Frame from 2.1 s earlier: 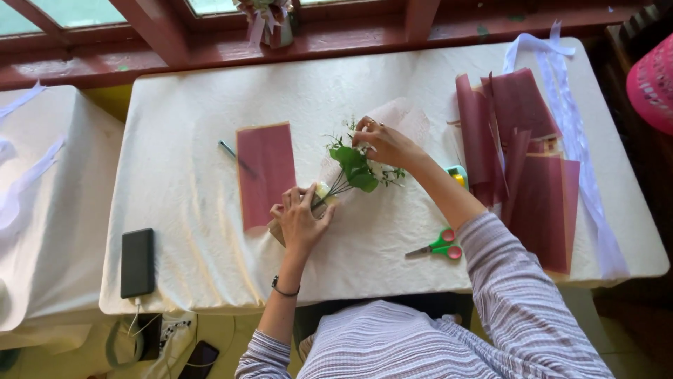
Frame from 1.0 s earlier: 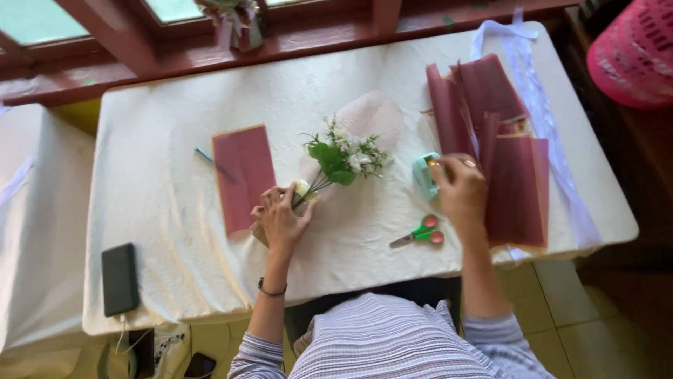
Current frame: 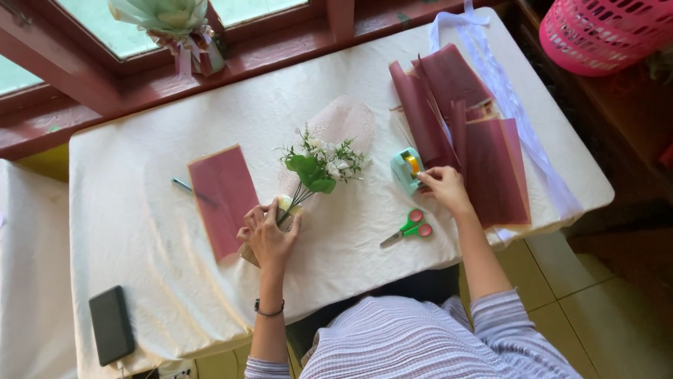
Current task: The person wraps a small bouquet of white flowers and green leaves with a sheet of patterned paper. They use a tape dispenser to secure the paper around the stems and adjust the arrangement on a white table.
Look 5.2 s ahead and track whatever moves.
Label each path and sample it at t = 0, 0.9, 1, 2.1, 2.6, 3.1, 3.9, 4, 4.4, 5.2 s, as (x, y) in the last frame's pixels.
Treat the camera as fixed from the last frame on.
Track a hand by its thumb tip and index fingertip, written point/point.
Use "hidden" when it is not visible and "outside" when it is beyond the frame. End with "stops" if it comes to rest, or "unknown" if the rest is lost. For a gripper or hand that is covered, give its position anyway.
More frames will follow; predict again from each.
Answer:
right hand: (419, 175)/(420, 175) (416, 198)/(419, 198) (417, 198)/(415, 200) (301, 211)/(294, 213) (303, 210)/(295, 211) (301, 209)/(299, 210) (299, 211)/(304, 200) (298, 211)/(302, 204) (298, 207)/(300, 211) (298, 210)/(288, 207)

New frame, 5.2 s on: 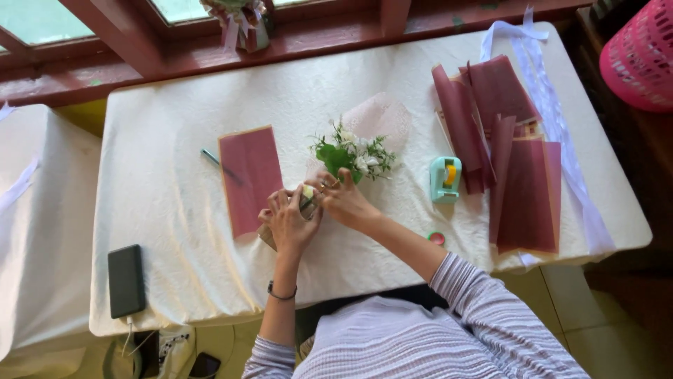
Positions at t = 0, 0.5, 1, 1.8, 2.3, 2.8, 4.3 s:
right hand: (322, 201)/(312, 196) (469, 184)/(473, 187) (448, 186)/(448, 190) (441, 208)/(440, 209) (306, 176)/(308, 174) (306, 184)/(303, 180) (310, 193)/(304, 179)

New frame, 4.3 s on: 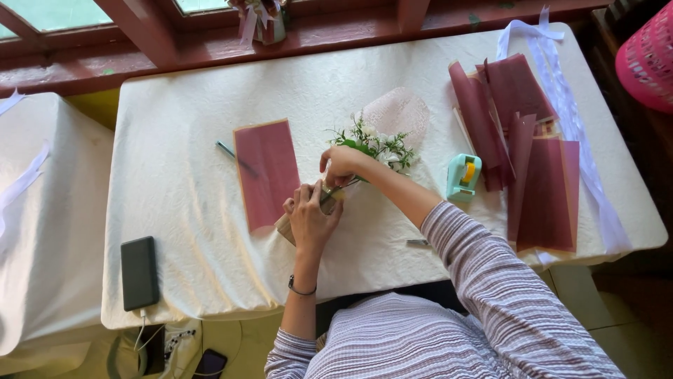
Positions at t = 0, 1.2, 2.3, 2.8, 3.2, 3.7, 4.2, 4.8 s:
right hand: (330, 188)/(323, 174) (460, 184)/(466, 187) (486, 190)/(487, 197) (474, 199)/(476, 199) (369, 187)/(372, 186) (324, 175)/(329, 177) stops

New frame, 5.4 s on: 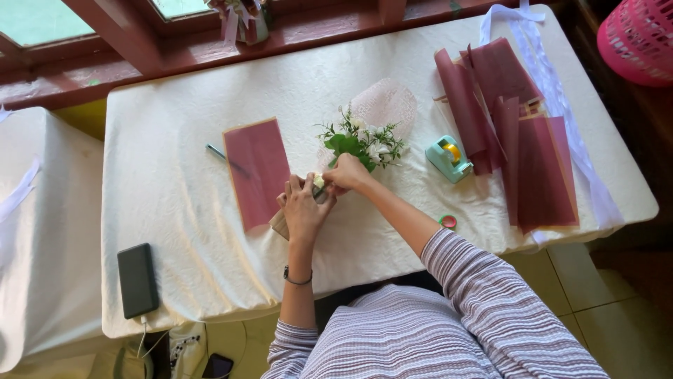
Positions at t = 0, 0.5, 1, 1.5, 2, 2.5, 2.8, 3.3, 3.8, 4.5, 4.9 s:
left hand: (335, 194)/(313, 176) (335, 196)/(314, 176) (333, 198)/(313, 176) (336, 195)/(314, 175) (337, 200)/(313, 177) (339, 198)/(314, 176) (395, 178)/(382, 157) (460, 178)/(459, 125) (457, 181)/(458, 137) (458, 184)/(462, 149) (462, 186)/(469, 154)
right hand: (319, 183)/(325, 185) (321, 183)/(335, 185) (456, 158)/(465, 163) (350, 180)/(335, 176) (331, 187)/(311, 172) (495, 162)/(493, 149) (481, 165)/(476, 163) (458, 163)/(459, 164) (478, 188)/(476, 190) (469, 200)/(469, 199) (469, 201)/(470, 204)

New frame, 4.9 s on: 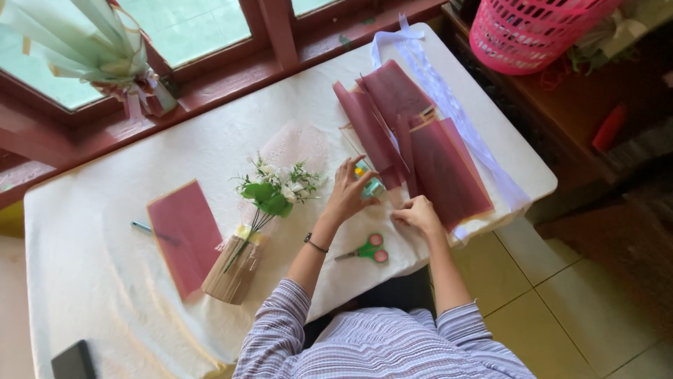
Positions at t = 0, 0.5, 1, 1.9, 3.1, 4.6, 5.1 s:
mint green tape dispenser: (367, 181) (369, 179) (360, 188) (348, 188) stops
left hand: (380, 205)/(376, 175) (383, 193)/(381, 158) (371, 186)/(373, 178) (316, 287)/(319, 253) (242, 244)/(245, 224) unknown
right hand: (394, 216)/(396, 218) (392, 221)/(394, 220) (389, 218)/(391, 220) (321, 266)/(322, 267) (272, 246)/(271, 243) (358, 190)/(364, 190) (358, 188)/(362, 190)

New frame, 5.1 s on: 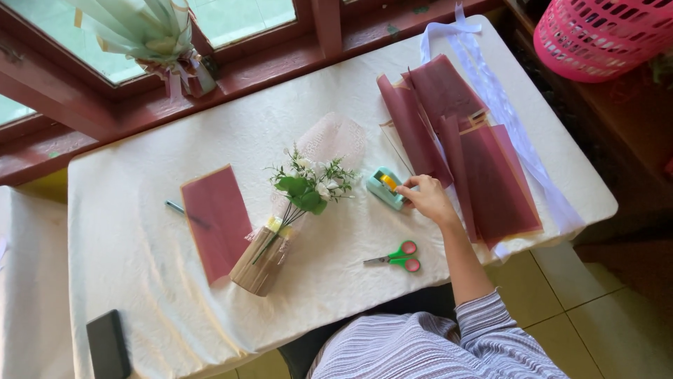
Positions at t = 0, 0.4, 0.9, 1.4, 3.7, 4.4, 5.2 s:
right hand: (398, 191)/(400, 193) (398, 191)/(402, 194) (399, 190)/(402, 192) (414, 201)/(416, 202) (418, 213)/(429, 225) (421, 216)/(423, 224) (412, 219)/(418, 225)

